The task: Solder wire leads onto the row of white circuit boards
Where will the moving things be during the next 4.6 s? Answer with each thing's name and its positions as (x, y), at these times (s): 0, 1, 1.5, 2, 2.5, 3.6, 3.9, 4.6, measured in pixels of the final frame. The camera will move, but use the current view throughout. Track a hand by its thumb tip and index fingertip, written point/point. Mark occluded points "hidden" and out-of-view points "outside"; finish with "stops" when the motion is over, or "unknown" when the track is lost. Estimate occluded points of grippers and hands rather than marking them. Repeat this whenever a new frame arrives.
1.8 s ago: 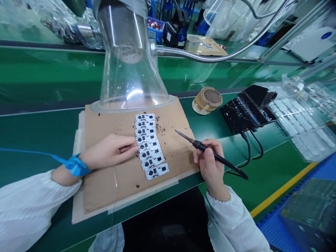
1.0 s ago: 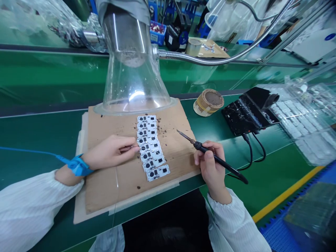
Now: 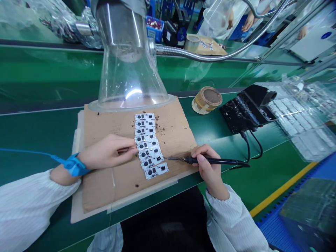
black soldering iron: (196, 160) (196, 161) (195, 160) (195, 160) (194, 159) (194, 159) (198, 153) (196, 160)
right hand: (197, 154)/(193, 157) (196, 154)/(192, 158) (195, 154)/(192, 158) (193, 153)/(191, 158) (192, 153)/(190, 157) (193, 153)/(191, 156) (203, 148)/(198, 151) (197, 153)/(193, 157)

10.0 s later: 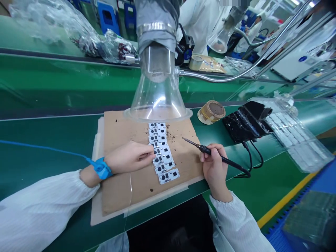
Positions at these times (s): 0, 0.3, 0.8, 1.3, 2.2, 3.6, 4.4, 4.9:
black soldering iron: (209, 151) (210, 152) (204, 159) (202, 163) (201, 162) (203, 160) (200, 161) (200, 159)
right hand: (213, 147)/(209, 149) (214, 147)/(209, 150) (207, 152)/(204, 157) (203, 156)/(200, 160) (202, 155)/(198, 159) (204, 152)/(201, 156) (200, 153)/(196, 157) (201, 152)/(197, 156)

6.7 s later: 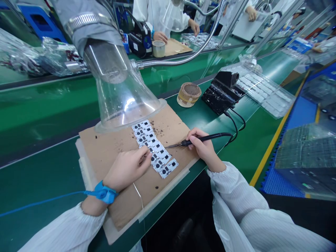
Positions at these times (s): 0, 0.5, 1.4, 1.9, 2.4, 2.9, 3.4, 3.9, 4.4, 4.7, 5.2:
thin silver solder wire: (138, 191) (138, 191) (136, 191) (139, 188) (144, 181) stops
left hand: (150, 154)/(142, 162) (149, 155)/(142, 162) (148, 155)/(142, 162) (145, 152)/(141, 158) (153, 151)/(150, 157) (147, 154)/(145, 158) stops
right hand: (188, 135)/(187, 140) (188, 135)/(187, 141) (191, 134)/(189, 138) (192, 135)/(189, 137) (194, 135)/(191, 137) (197, 136)/(194, 139) (192, 140)/(190, 144) (191, 140)/(189, 144) stops

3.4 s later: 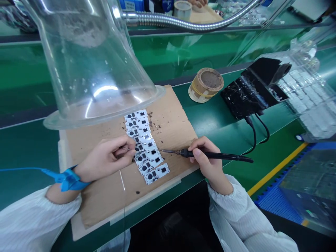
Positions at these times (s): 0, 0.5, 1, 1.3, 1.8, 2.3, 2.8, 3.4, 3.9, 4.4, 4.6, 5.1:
black soldering iron: (195, 153) (193, 154) (193, 153) (192, 154) (191, 153) (190, 152) (196, 147) (228, 104) (194, 134) (193, 140) stops
thin silver solder wire: (122, 181) (122, 181) (122, 181) (123, 181) (123, 181) (123, 180) (123, 175) (132, 164) (117, 174) (118, 177) stops
left hand: (132, 151)/(131, 155) (134, 150)/(132, 154) (135, 150)/(133, 154) (135, 150)/(133, 155) (136, 149)/(133, 154) (136, 149)/(134, 153) (134, 140)/(131, 142) (134, 135)/(131, 138) (135, 137)/(133, 140) (134, 140)/(131, 144) (133, 139)/(132, 141) (136, 141)/(133, 143)
right hand: (192, 148)/(190, 151) (191, 149)/(188, 152) (191, 148)/(188, 151) (189, 148)/(186, 151) (188, 149)/(186, 151) (187, 149)/(184, 150) (195, 143)/(191, 143) (229, 104)/(226, 98) (191, 135)/(189, 129) (196, 134)/(190, 137) stops

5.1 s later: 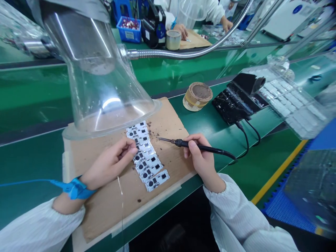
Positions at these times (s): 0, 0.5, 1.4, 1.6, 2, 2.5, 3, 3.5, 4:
right hand: (190, 139)/(186, 142) (191, 139)/(188, 141) (190, 139)/(187, 142) (189, 139)/(187, 142) (186, 141)/(184, 143) (184, 141)/(183, 144) stops

